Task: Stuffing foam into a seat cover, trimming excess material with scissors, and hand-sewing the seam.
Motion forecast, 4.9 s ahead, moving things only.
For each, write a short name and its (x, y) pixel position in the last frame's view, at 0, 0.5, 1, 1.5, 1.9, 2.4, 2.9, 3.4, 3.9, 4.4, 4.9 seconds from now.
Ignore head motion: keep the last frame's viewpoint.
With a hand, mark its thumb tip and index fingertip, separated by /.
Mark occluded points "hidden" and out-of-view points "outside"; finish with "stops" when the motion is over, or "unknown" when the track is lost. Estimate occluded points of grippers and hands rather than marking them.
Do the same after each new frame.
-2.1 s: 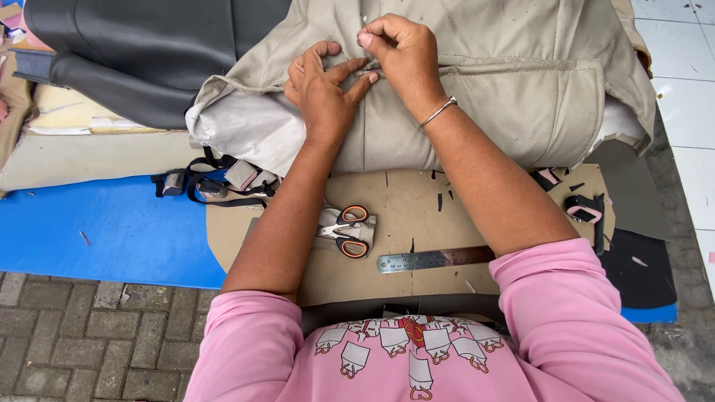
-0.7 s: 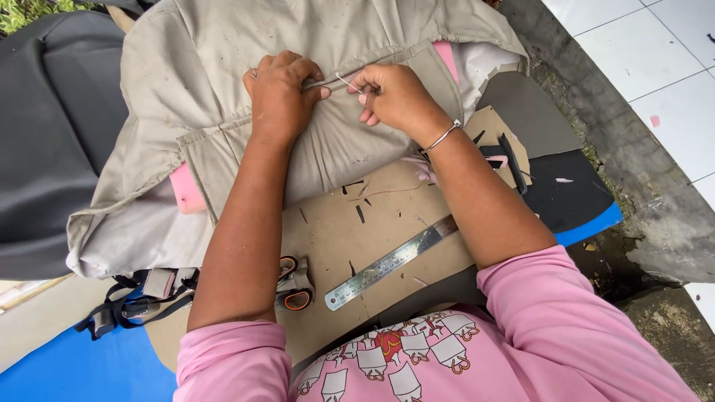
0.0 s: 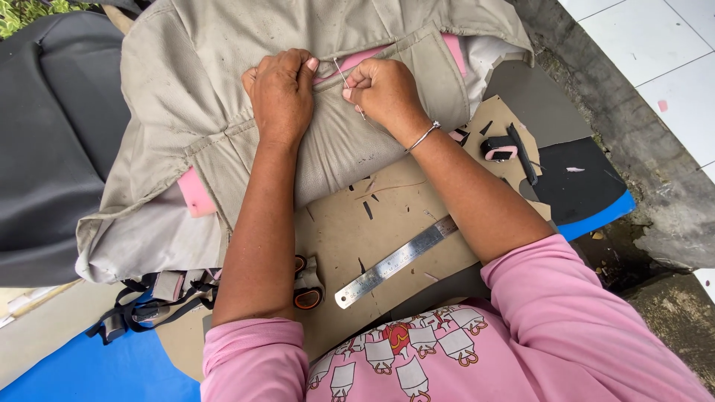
beige fabric seat cover: (293, 117) (295, 120) (296, 120) (298, 115) (300, 109) (304, 110) (305, 109) (306, 113) (296, 102) (303, 104) (304, 107)
long sewing needle with thread: (347, 85) (347, 86) (357, 78) (350, 56) (369, 55) (373, 60) (392, 30) (406, 6) outside (435, 51) (441, 52)
left hand: (313, 61)/(313, 66) (324, 69)/(329, 63) (321, 71)/(315, 60) (316, 71)/(318, 51) (325, 75)/(326, 67) (343, 84)/(329, 71) (341, 83)/(334, 71) (374, 79)/(357, 63) (408, 61)/(389, 48) (386, 34)/(377, 37) (389, 42)/(386, 44)
right hand: (345, 93)/(348, 91) (343, 90)/(347, 87) (362, 89)/(364, 86) (387, 45)/(381, 53) (385, 52)/(380, 66) (374, 61)/(371, 62) (391, 36)/(386, 33) (403, 5)/outside outside (451, 66)/(443, 63) (455, 59)/(449, 57)

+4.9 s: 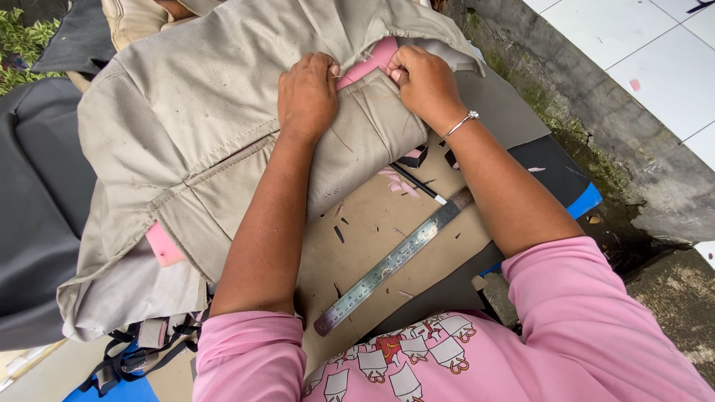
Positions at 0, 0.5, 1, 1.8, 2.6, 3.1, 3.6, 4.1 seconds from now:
beige fabric seat cover: (263, 140) (261, 146) (273, 150) (272, 135) (226, 181) stops
long sewing needle with thread: (385, 70) (364, 95) (234, 205) (191, 195) hidden hidden hidden hidden
black and orange scissors: (281, 315) (281, 315) (281, 315) (281, 315) (281, 315) (277, 309) (289, 298) (300, 255)
beige and white fabric scrap: (241, 333) (241, 333) (241, 333) (241, 333) (208, 347) (240, 347) (254, 339) (213, 322)
left hand: (332, 68)/(331, 70) (301, 151)/(283, 113) (116, 292)/(17, 296) (223, 234)/(189, 210) (243, 340)/(244, 330) (250, 328)/(241, 308) (267, 314)/(256, 285) (214, 299)/(214, 288)
right hand: (400, 75)/(393, 74) (384, 100)/(378, 101) (258, 200)/(245, 195) (207, 194)/(201, 196) (314, 264)/(305, 253) (296, 312)/(274, 298) (310, 300)/(284, 290) (310, 262)/(279, 253)

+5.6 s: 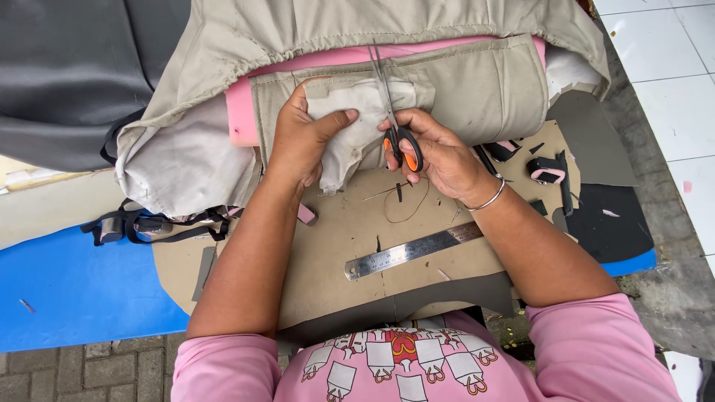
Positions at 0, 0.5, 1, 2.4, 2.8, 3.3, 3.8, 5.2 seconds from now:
black and orange scissors: (393, 121) (395, 149) (414, 121) (417, 117) (410, 136) (405, 126) (405, 128) (448, 87)
beige and white fabric scrap: (355, 121) (341, 127) (342, 111) (348, 147) (344, 128) (346, 130) (347, 137) (342, 45)
left hand: (356, 116)/(338, 86) (321, 90)/(315, 85) (350, 60)/(332, 78) (327, 91)/(341, 104) (341, 55)/(325, 99) (329, 66)/(332, 92) (334, 75)/(336, 98) (297, 2)/(308, 26)
right hand: (402, 143)/(385, 124) (415, 162)/(390, 154) (432, 143)/(410, 126) (438, 144)/(415, 122) (434, 155)/(413, 139) (422, 153)/(405, 135) (420, 155)/(406, 132) (449, 117)/(429, 96)

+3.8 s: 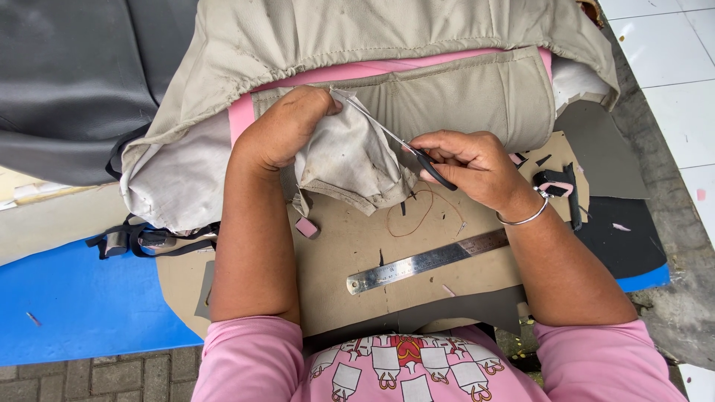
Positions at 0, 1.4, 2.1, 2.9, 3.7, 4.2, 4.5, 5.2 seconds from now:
black and orange scissors: (407, 146) (449, 107) (401, 141) (411, 130) (423, 126) (401, 114) (398, 123) (402, 127)
beige and white fabric scrap: (349, 153) (343, 63) (333, 47) (324, 43) (338, 47) (313, 42) (315, 49) (326, 54)
left hand: (334, 94)/(336, 116) (296, 23)/(308, 46) (311, 32)/(333, 14) (323, 38)/(318, 9) (362, 49)/(327, 23) (332, 40)/(307, 18) (338, 52)/(309, 33) (355, 55)/(321, 40)
right hand: (422, 172)/(408, 149) (451, 136)/(431, 114) (407, 168)/(398, 148) (423, 154)/(417, 123) (443, 156)/(410, 134) (416, 141)/(389, 124) (415, 153)/(388, 134) (417, 155)/(389, 135)

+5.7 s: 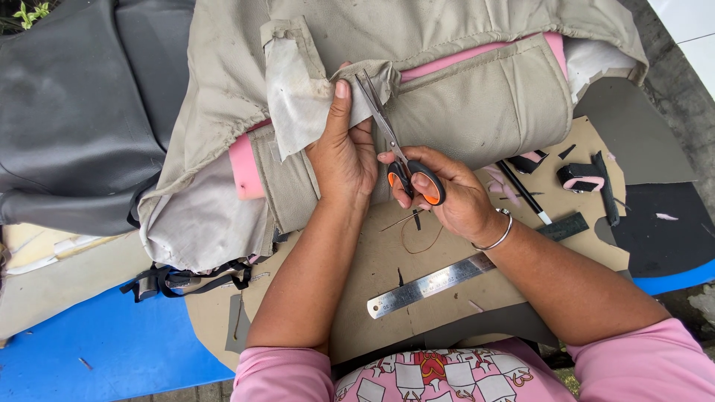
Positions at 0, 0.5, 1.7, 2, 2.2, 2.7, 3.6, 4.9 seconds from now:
black and orange scissors: (397, 148) (397, 147) (429, 128) (409, 149) (403, 155) (402, 158) (401, 161) (516, 95)
beige and white fabric scrap: (313, 87) (326, 88) (358, 96) (342, 91) (336, 90) (335, 90) (333, 93) (381, 95)
left hand: (343, 87)/(318, 72) (350, 84)/(323, 69) (396, 98)/(365, 81) (374, 85)/(357, 76) (363, 84)/(358, 81) (365, 83)/(361, 82) (358, 88)/(359, 92) (401, 99)/(382, 75)
right hand: (416, 176)/(382, 159) (410, 176)/(389, 152) (435, 158)/(415, 135) (426, 180)/(399, 158) (418, 183)/(392, 163) (419, 184)/(392, 166) (415, 185)/(390, 169) (481, 117)/(509, 82)

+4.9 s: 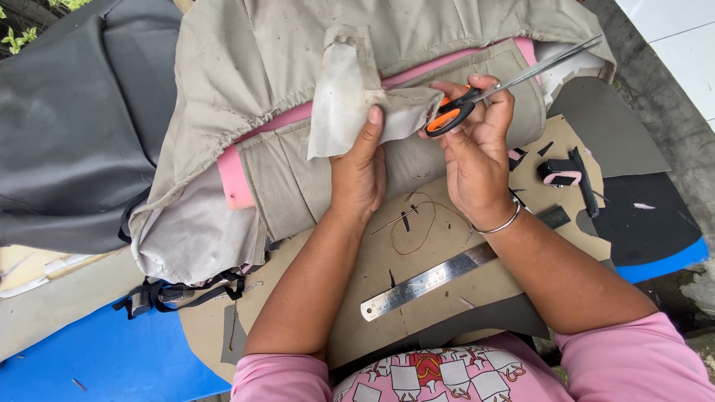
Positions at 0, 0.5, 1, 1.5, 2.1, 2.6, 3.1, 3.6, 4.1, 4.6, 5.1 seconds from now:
black and orange scissors: (483, 95) (502, 85) (476, 93) (484, 85) (393, 158) (373, 183) (378, 177) (382, 173) stops
beige and white fabric scrap: (357, 100) (356, 113) (393, 135) (381, 148) (325, 141) (317, 147) (315, 152) (316, 149) (321, 151) stops
left hand: (377, 104)/(359, 82) (174, 143)/(250, 33) (382, 150)/(383, 95) (383, 139)/(381, 131) (310, 122)/(310, 114) (297, 118)/(306, 123) (293, 121)/(304, 124) (295, 120)/(305, 121) (299, 119)/(310, 124) stops
right hand: (452, 117)/(476, 83) (457, 115)/(480, 81) (436, 134)/(452, 89) (445, 119)/(465, 78) (404, 188)/(382, 162) (388, 214)/(360, 198) (399, 213)/(372, 194) (406, 206)/(375, 190) stops

